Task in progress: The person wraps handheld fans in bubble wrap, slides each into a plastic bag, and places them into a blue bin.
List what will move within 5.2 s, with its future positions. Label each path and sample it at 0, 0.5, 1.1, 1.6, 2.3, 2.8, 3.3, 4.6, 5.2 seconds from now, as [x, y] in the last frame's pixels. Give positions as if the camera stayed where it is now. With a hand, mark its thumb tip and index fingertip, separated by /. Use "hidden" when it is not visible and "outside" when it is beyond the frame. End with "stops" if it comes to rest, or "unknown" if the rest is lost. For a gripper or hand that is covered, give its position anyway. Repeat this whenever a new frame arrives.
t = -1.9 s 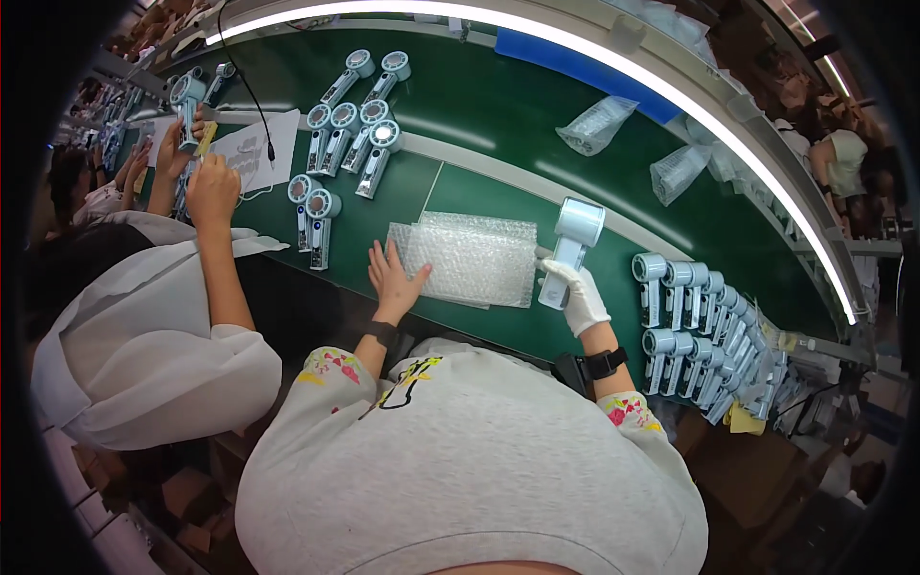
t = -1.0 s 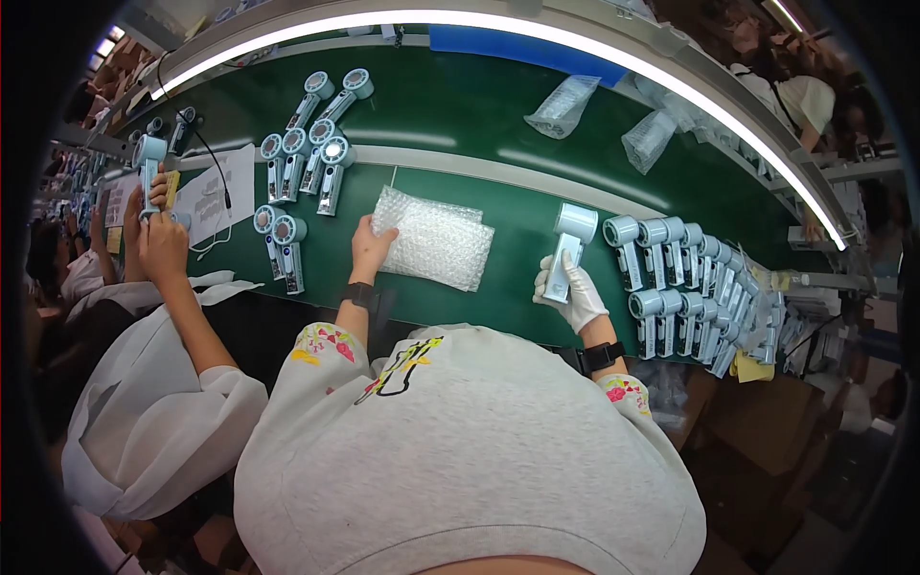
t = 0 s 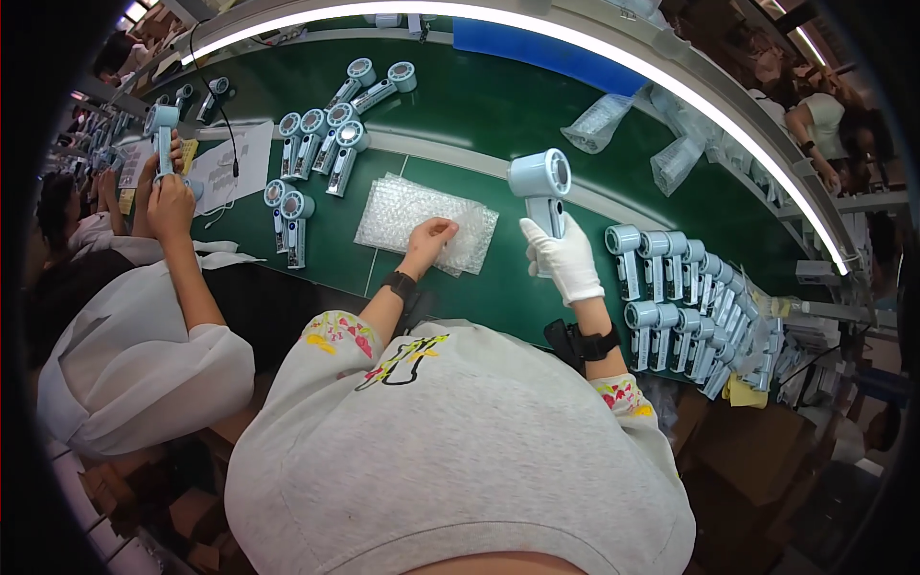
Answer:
light blue handheld fan: [542, 191] [453, 232] [465, 182] [554, 94] [546, 93] stops
light blue handheld fan: [385, 86] [385, 86] [385, 86] [425, 118] [490, 176] [514, 207] [454, 222] [507, 201] [537, 238]
clear bubble wrap bag: [424, 224] [417, 223] [463, 178] [552, 94] [544, 96] stops
clear bubble wrap bag: hidden hidden [408, 208] [408, 208] [408, 208] [422, 227] [408, 225] [390, 226] [403, 233]
left hand: [453, 227]/[454, 231] [465, 224]/[465, 219] [529, 197]/[530, 193] [427, 113]/[418, 95] [457, 199]/[458, 164] [452, 233]/[445, 237] [438, 223]/[437, 226] [497, 220]/[489, 202] [446, 232]/[433, 228]
right hand: [521, 232]/[532, 225] [467, 258]/[484, 240] [525, 199]/[494, 222] [544, 146]/[550, 140] [488, 194]/[481, 184] [516, 209]/[502, 219] [456, 236]/[459, 247] [555, 195]/[488, 210] [577, 225]/[582, 197]

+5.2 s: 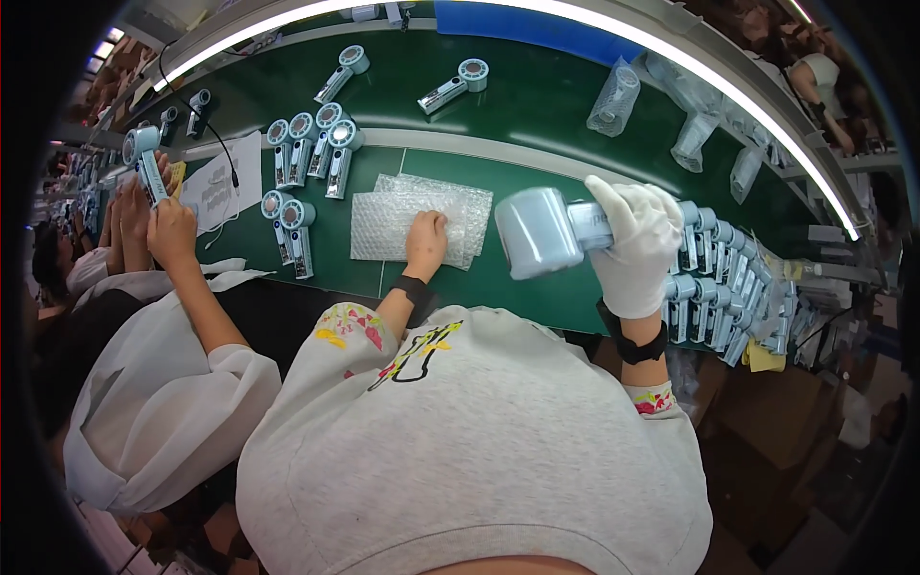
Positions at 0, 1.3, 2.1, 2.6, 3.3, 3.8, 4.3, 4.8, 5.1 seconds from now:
light blue handheld fan: [561, 230] [512, 184] [578, 158] [602, 138] [644, 102] stops
light blue handheld fan: [454, 85] [454, 85] [516, 97] [543, 105] [627, 202] [489, 218] [459, 224] [521, 189] [580, 161]
clear bubble wrap bag: [410, 227] [489, 125] [577, 155] [644, 102] stops
clear bubble wrap bag: hidden [417, 221] [417, 221] [417, 221] [417, 224] [423, 218] [421, 206] [509, 170] [567, 166]
left hand: [453, 222]/[440, 218] [492, 197]/[500, 193] [535, 159]/[536, 141] [523, 154]/[536, 153] [448, 229]/[442, 224] [450, 215]/[453, 214] [450, 216]/[449, 216] [478, 194]/[476, 195] [532, 142]/[530, 149]
right hand: [594, 209]/[599, 181] [514, 196]/[518, 200] [575, 152]/[575, 146] [554, 154]/[572, 130] [599, 203]/[578, 199] [492, 250]/[501, 238] [472, 248]/[479, 241] [502, 201]/[488, 220] [591, 197]/[552, 212]

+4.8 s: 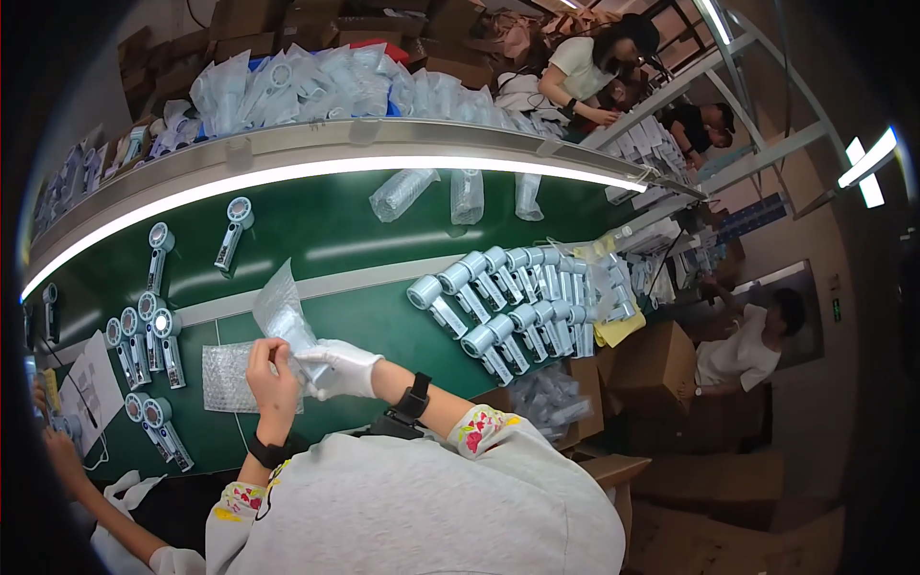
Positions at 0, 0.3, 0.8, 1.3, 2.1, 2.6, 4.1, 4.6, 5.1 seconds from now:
light blue handheld fan: [298, 342] [319, 312] [341, 235] [332, 232] stops
light blue handheld fan: [233, 231] [233, 231] [233, 231] [259, 253] [303, 361] [367, 369] [304, 357] [348, 342] [280, 218]
clear bubble wrap bag: [287, 323] [318, 312] [340, 236] [332, 232] stops
clear bubble wrap bag: [233, 378] [233, 378] [233, 378] [233, 378] [233, 378] [243, 388] [297, 347] [341, 336] [277, 216]
left hand: [280, 346]/[279, 347] [299, 287]/[300, 293] [279, 282]/[267, 269] [262, 279]/[258, 278] [294, 385]/[278, 376] [299, 379]/[289, 373] [284, 362]/[283, 362] [362, 388]/[360, 381] [278, 400]/[254, 371]
right hand: [301, 344]/[298, 365] [365, 311]/[343, 336] [341, 249]/[341, 243] [324, 301]/[326, 294] [373, 363]/[355, 341] [438, 306]/[428, 287] [309, 345]/[307, 374] [360, 351]/[352, 359] [301, 237]/[307, 233]

